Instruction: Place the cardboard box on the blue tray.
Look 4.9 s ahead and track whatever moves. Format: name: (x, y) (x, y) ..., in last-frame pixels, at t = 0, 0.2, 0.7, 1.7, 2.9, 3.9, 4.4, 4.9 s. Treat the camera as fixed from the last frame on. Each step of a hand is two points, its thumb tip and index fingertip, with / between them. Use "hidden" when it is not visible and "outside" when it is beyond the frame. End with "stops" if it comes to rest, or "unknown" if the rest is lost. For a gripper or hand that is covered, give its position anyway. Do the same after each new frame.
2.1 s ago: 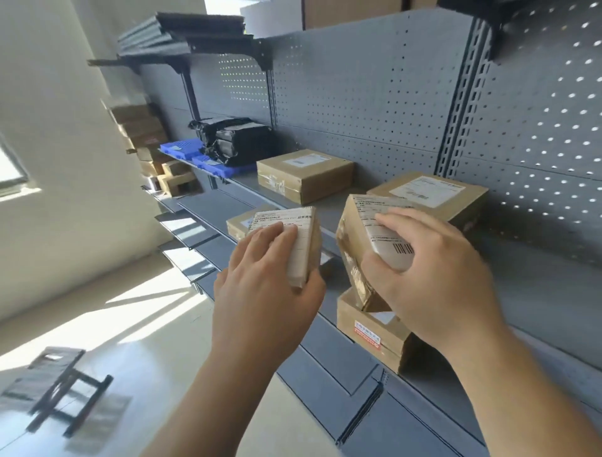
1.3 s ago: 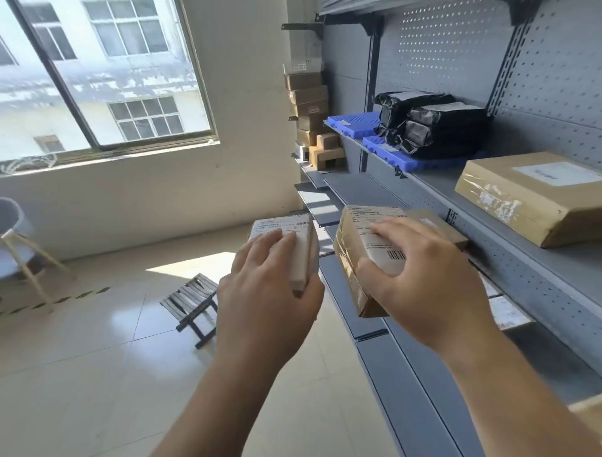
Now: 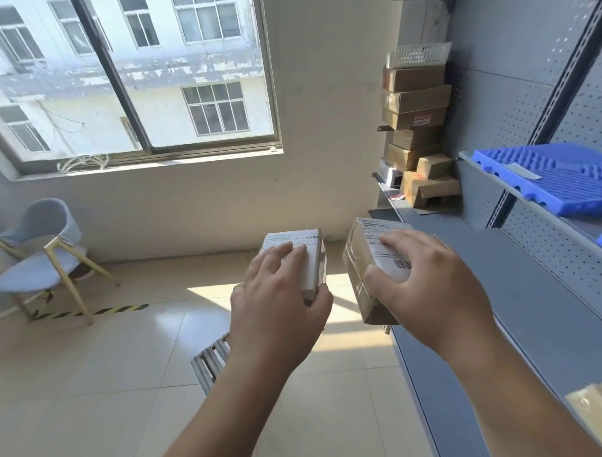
small cardboard box with white top: (296, 257) (304, 217) (320, 163) (449, 119) (579, 147) (561, 150) (561, 150) hidden
small cardboard box with white top: (376, 267) (370, 219) (369, 155) (484, 112) (597, 153) outside outside hidden
left hand: (324, 283)/(306, 246) (330, 230)/(315, 204) (343, 158)/(330, 146) (447, 110)/(451, 99) (558, 134)/(578, 125) (552, 130)/(586, 124) (564, 204)/outside outside
right hand: (376, 266)/(377, 234) (365, 216)/(369, 196) (367, 152)/(367, 142) (472, 105)/(494, 95) (571, 141)/(599, 139) (573, 138)/outside (586, 235)/outside outside

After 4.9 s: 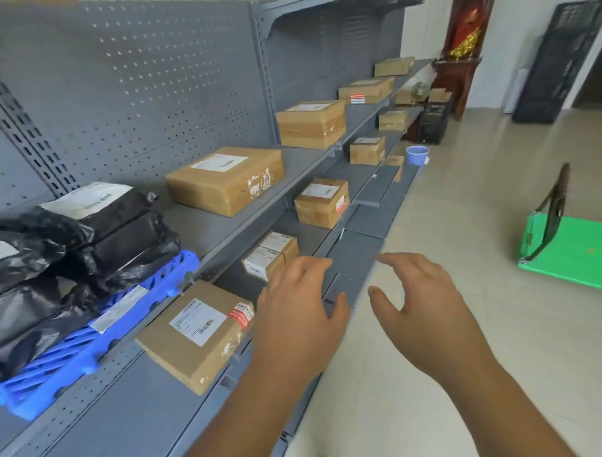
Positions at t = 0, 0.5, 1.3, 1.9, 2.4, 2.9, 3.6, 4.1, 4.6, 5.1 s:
small brown box with shipping label: (262, 264) (262, 264) (262, 264) (262, 264) (262, 264) (262, 264) (255, 261) (260, 265) (262, 261) (274, 273)
small brown box with wraparound label: (280, 247) (280, 247) (280, 247) (280, 247) (280, 247) (280, 247) (274, 243) (280, 243) (285, 235) (292, 243)
left hand: (340, 292)/(328, 260) (400, 222)/(396, 202) (430, 175)/(422, 165) (350, 196)/(338, 190) (302, 227)/(290, 226) (283, 241)/(268, 246) (271, 252)/(255, 250) (282, 256)/(260, 254) (284, 248)/(261, 248) (301, 255)/(275, 255)
right hand: (373, 287)/(376, 256) (429, 221)/(441, 200) (449, 166)/(451, 153) (361, 188)/(356, 182) (310, 212)/(307, 208) (287, 231)/(285, 228) (276, 242)/(267, 237) (285, 250)/(276, 238) (292, 238)/(281, 230) (306, 244)/(288, 238)

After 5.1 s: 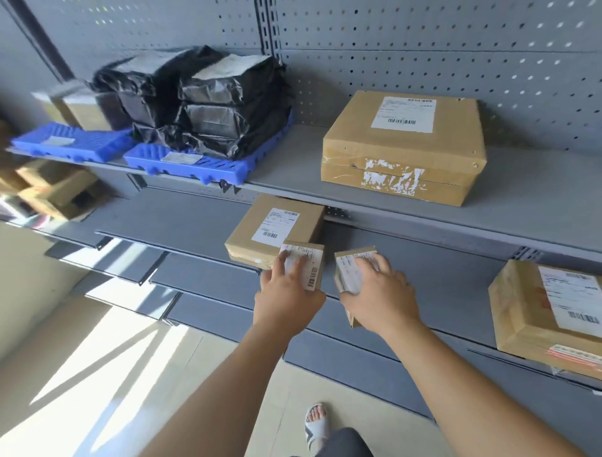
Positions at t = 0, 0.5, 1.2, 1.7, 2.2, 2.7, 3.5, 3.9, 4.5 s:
small brown box with shipping label: (301, 267) (150, 301) outside outside outside outside (21, 49) (23, 54) (17, 58)
small brown box with wraparound label: (356, 275) (211, 289) outside outside outside outside (57, 55) (53, 59) (57, 61)
left hand: (316, 290)/(306, 256) (163, 328)/(139, 290) outside outside outside outside (22, 52)/(29, 37) (19, 45)/(38, 40) outside/(12, 21)
right hand: (346, 292)/(355, 265) (199, 312)/(212, 279) outside outside outside outside (43, 51)/(65, 37) (29, 34)/(66, 53) (37, 21)/(69, 24)

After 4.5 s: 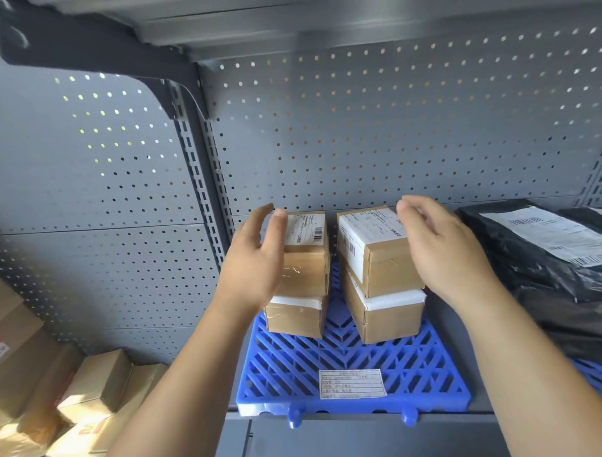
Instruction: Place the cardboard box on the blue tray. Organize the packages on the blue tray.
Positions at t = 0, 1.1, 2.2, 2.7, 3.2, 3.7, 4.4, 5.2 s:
small cardboard box with white top: (297, 311) (312, 314) stops
small cardboard box with white top: (386, 311) (378, 314) (374, 315) (374, 313) (374, 311) (372, 305) stops
left hand: (280, 209)/(275, 198) (274, 250)/(311, 248) (303, 266)/(309, 259) (301, 261)/(298, 241) (295, 261)/(277, 230) (316, 295)/(264, 257) (414, 431)/(350, 349) outside
right hand: (404, 203)/(398, 197) (426, 238)/(383, 236) (367, 288)/(389, 240) (376, 266)/(393, 236) (393, 267)/(410, 230) (421, 299)/(436, 242) (478, 422)/(508, 330) outside

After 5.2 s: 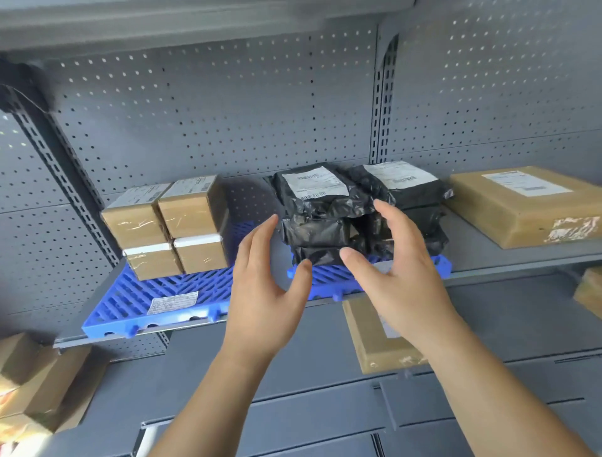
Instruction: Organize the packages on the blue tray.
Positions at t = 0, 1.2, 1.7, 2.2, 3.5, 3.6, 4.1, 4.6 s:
black plastic mailer with white label: (400, 184) (395, 198) (385, 196) (376, 196) (384, 195) (384, 195) stops
left hand: (304, 261)/(276, 216) (281, 188)/(309, 181) (298, 186)/(324, 187) (304, 202)/(318, 176) (332, 232)/(299, 201) (331, 224)/(285, 184) (309, 199)/(315, 187) (320, 208)/(300, 181)
right hand: (347, 251)/(374, 200) (439, 170)/(436, 165) (414, 180)/(408, 184) (408, 177)/(399, 179) (408, 198)/(403, 187) (419, 181)/(418, 167) (401, 187)/(401, 164) (404, 184)/(407, 162)

